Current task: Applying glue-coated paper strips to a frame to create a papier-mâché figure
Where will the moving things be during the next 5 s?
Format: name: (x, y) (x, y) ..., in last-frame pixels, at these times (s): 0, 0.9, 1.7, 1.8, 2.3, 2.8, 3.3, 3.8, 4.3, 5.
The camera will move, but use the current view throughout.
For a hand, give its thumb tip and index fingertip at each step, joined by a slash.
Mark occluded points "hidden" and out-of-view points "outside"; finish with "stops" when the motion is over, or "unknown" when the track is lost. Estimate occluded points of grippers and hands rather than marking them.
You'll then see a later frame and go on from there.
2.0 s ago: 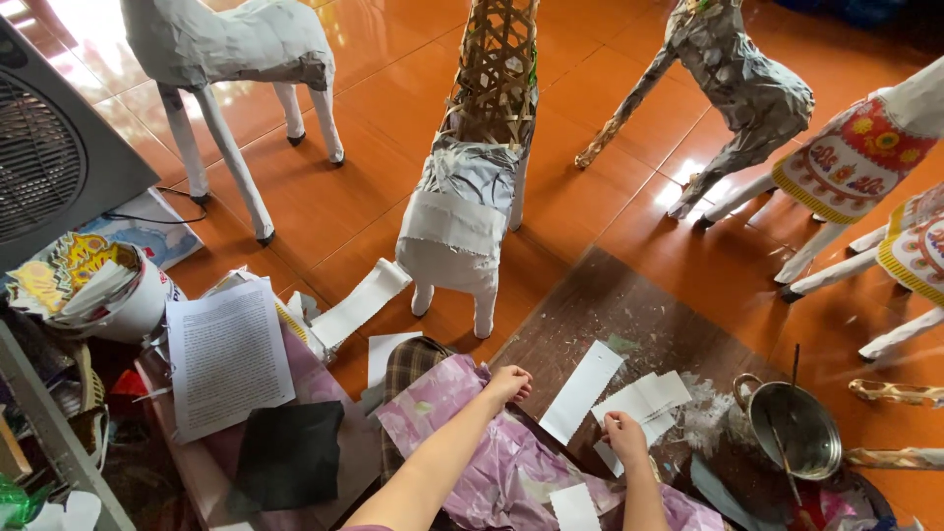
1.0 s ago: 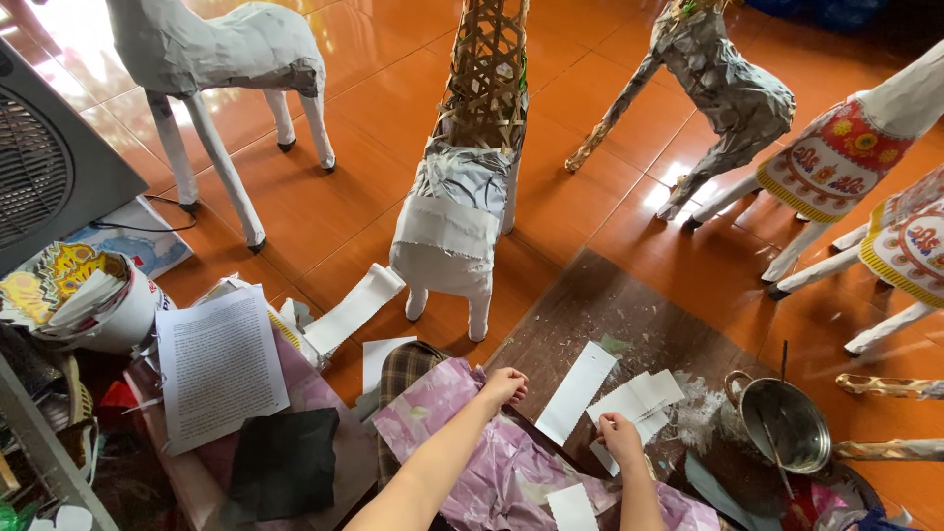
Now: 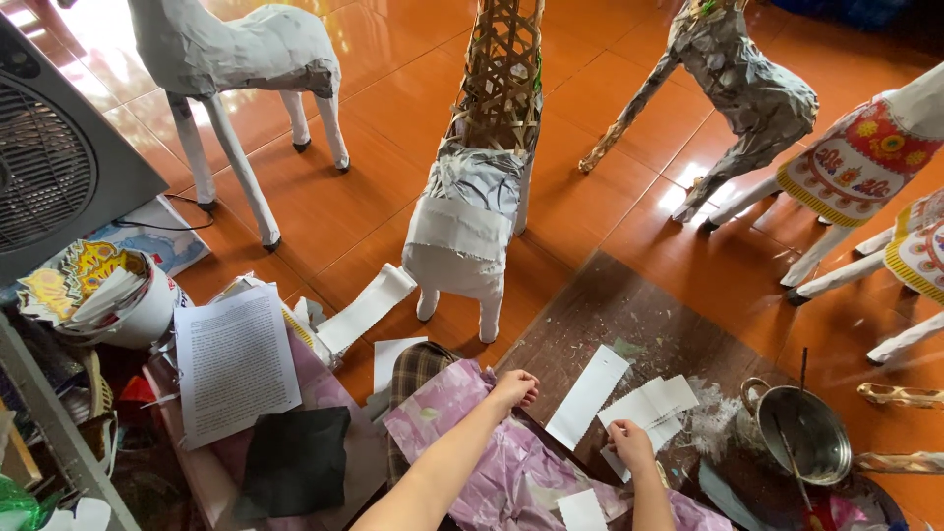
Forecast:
long white paper strip: (587, 397) (587, 397) (587, 397) (587, 397) (587, 397) (587, 397) (587, 397) (582, 382) (581, 387) (544, 373)
thin glue brush: (794, 465) (794, 465) (794, 465) (794, 465) (794, 465) (794, 465) (794, 465) (794, 465) (794, 465) (765, 423)
right hand: (612, 425)/(607, 426) (613, 422)/(608, 422) (613, 423)/(607, 424) (613, 422)/(608, 423) (613, 423)/(608, 424) (607, 419)/(608, 418) (584, 409)/(589, 420) (544, 409)/(553, 404) (547, 417)/(552, 416) (736, 434)/(762, 442)

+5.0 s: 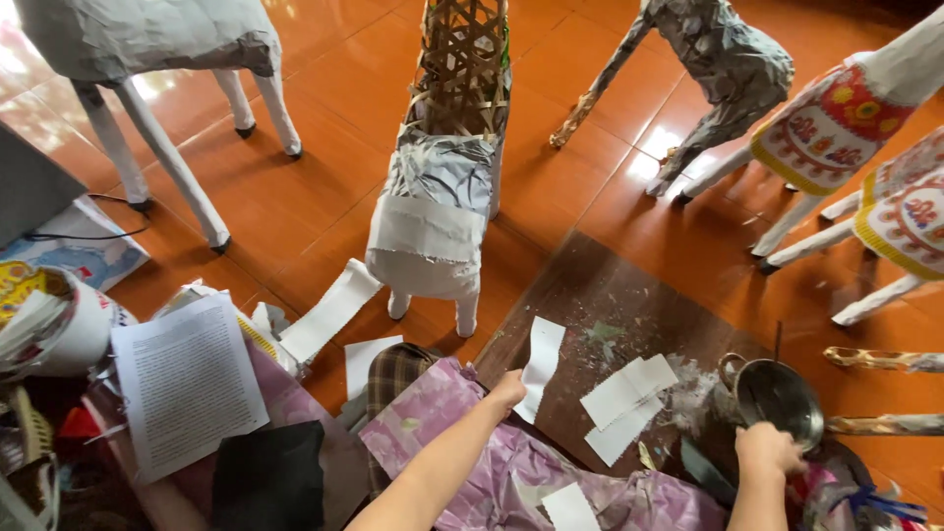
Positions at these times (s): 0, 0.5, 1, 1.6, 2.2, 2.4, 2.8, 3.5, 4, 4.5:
thin glue brush: (767, 416) (777, 434) (734, 401) (765, 420) (773, 429) (776, 432) (778, 432) (770, 433) (759, 413) (624, 364)
right hand: (736, 424)/(762, 429) (778, 450)/(777, 450) (727, 432)/(718, 428) (745, 446)/(750, 452) (752, 454)/(751, 454) (755, 456)/(752, 455) (760, 453)/(750, 454) (755, 446)/(747, 447) (746, 441)/(744, 442) (638, 401)/(635, 397)

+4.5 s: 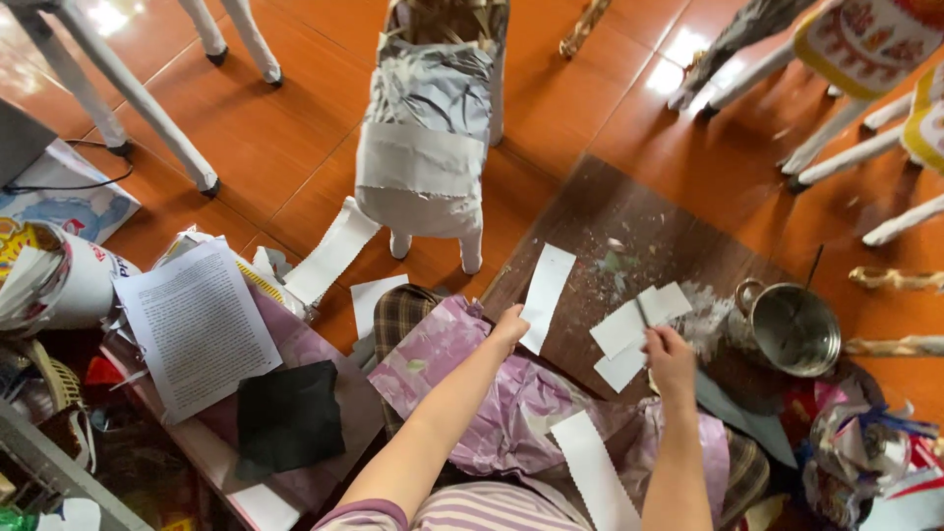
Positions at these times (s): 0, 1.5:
thin glue brush: (636, 298) (565, 379)
left hand: (530, 326)/(533, 307) (530, 327)/(533, 332)
right hand: (650, 331)/(648, 328) (587, 420)/(586, 408)

